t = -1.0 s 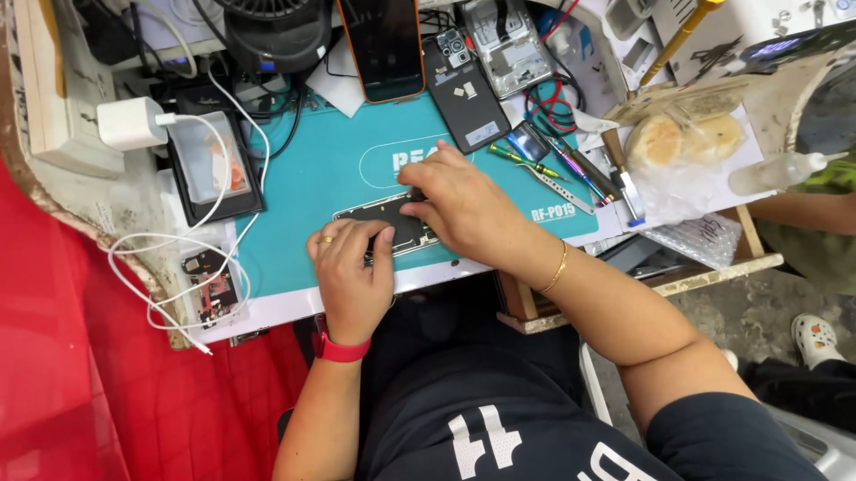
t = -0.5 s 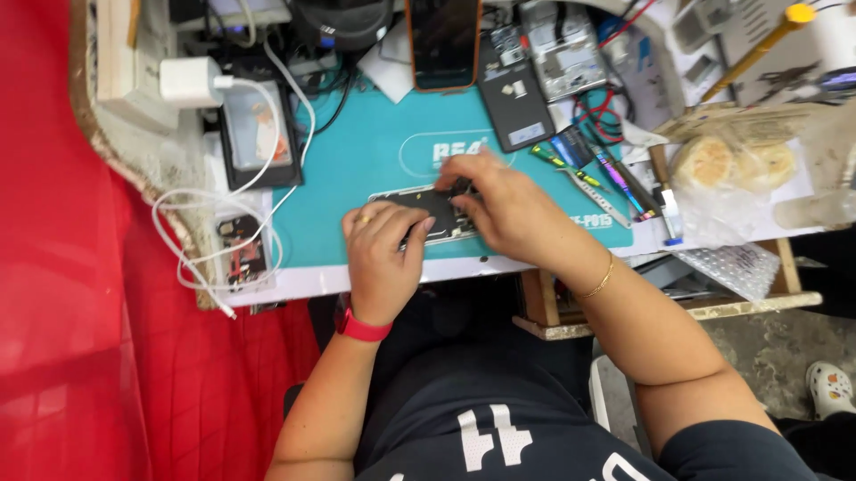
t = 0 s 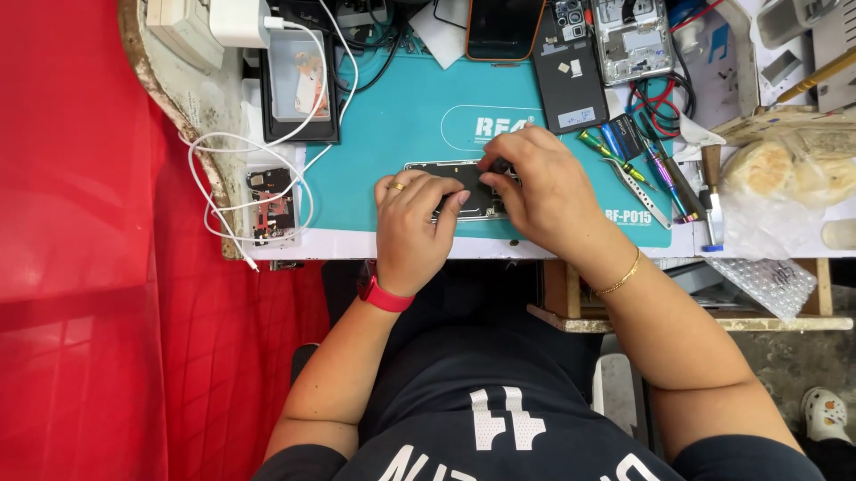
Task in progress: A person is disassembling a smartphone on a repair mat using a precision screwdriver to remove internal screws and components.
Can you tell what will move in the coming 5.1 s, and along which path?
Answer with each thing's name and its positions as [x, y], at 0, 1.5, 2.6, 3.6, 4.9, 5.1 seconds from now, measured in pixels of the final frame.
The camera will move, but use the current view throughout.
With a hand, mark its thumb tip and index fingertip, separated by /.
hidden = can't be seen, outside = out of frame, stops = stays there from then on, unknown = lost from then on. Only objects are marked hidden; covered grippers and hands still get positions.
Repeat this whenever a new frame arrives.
black precision screwdriver: [499, 167] [519, 180] [518, 181] [566, 180] [554, 190] [552, 192]
left hand: [463, 191]/[461, 191] [466, 196]/[457, 201] [465, 197]/[458, 202] [487, 230]/[507, 215] [432, 185]/[432, 161] [434, 185]/[431, 162]
right hand: [483, 175]/[486, 153] [514, 189]/[542, 168] [513, 187]/[541, 169] [560, 186]/[579, 141] [561, 187]/[546, 163] [559, 193]/[553, 160]

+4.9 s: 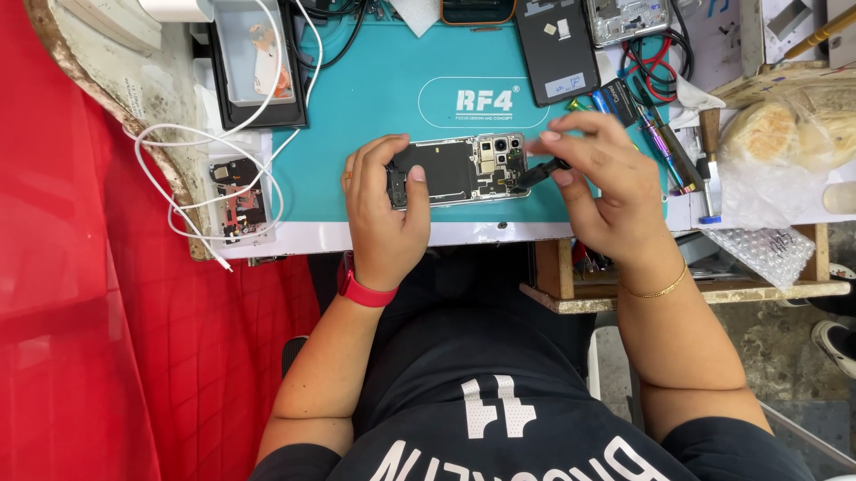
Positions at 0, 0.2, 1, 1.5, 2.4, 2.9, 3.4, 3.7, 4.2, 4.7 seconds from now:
black precision screwdriver: [543, 170] [541, 172] [539, 173] [594, 150] [658, 101] [665, 120] hidden hidden hidden hidden
small silver rectangular phone part: [563, 28] [563, 28] [563, 28] [563, 28] [563, 28] [563, 28] [563, 28] [570, 33] [583, 44] [547, 137]
left hand: [410, 169]/[408, 142] [413, 169]/[408, 144] [396, 171]/[391, 137] [442, 223]/[407, 167] [474, 215]/[470, 131] [472, 209]/[475, 120] [476, 209]/[470, 129] [475, 192]/[466, 128] [475, 155]/[469, 119] [539, 142]/[550, 128]
right hand: [551, 166]/[533, 139] [548, 173]/[541, 136] [536, 175]/[533, 148] [618, 133]/[639, 100] [655, 109]/[658, 66] [654, 101]/[662, 68] [585, 26]/[580, 10] [568, 33]/[571, 20] [585, 42]/[599, 31] [558, 125]/[555, 143]

